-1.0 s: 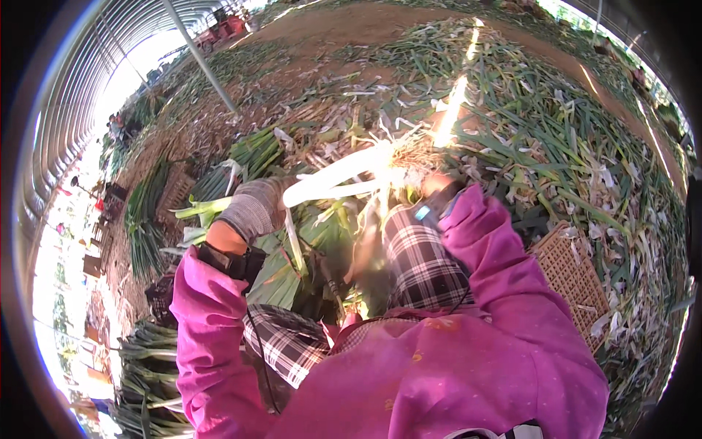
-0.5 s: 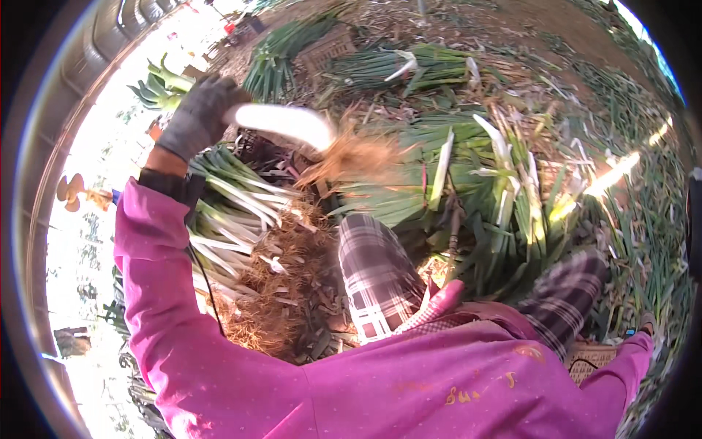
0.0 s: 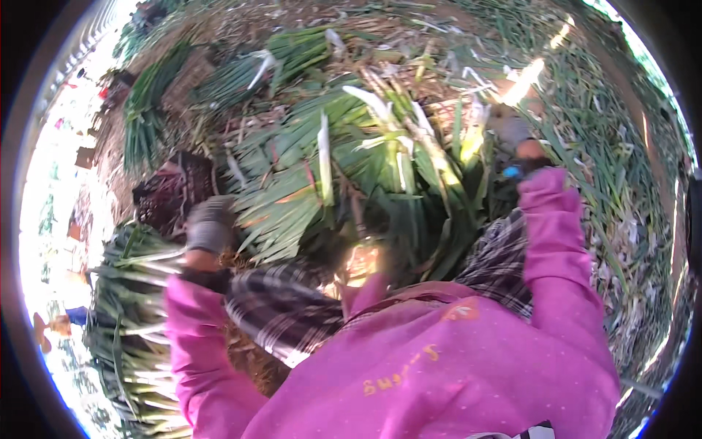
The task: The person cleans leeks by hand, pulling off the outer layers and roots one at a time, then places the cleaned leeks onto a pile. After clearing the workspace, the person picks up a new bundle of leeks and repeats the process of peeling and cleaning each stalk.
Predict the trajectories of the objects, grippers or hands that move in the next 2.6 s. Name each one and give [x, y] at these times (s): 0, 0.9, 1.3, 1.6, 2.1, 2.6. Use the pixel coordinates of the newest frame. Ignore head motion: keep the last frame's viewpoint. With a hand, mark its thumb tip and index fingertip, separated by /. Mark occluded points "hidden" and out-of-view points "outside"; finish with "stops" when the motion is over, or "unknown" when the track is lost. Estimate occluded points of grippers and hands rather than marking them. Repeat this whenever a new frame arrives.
rusty shears: [356, 214] [342, 181] [337, 162] [336, 153] [349, 155] [361, 172]
cut leek tops with long green leaves: [472, 148] [524, 109] hidden hidden hidden hidden
bunch of unpeeled green leeks: [430, 154] [430, 154] [430, 154] [430, 154] [430, 154] [408, 139]
left hand: [230, 220]/[229, 206] [358, 224]/[338, 194] [359, 206]/[326, 184] [358, 202]/[329, 177] [365, 206]/[338, 182] [376, 214]/[360, 194]
right hand: [483, 123]/[487, 118] [537, 118]/[543, 113] [379, 168]/[401, 132] [392, 138]/[392, 126] [537, 87]/[544, 85] [409, 204]/[424, 168]

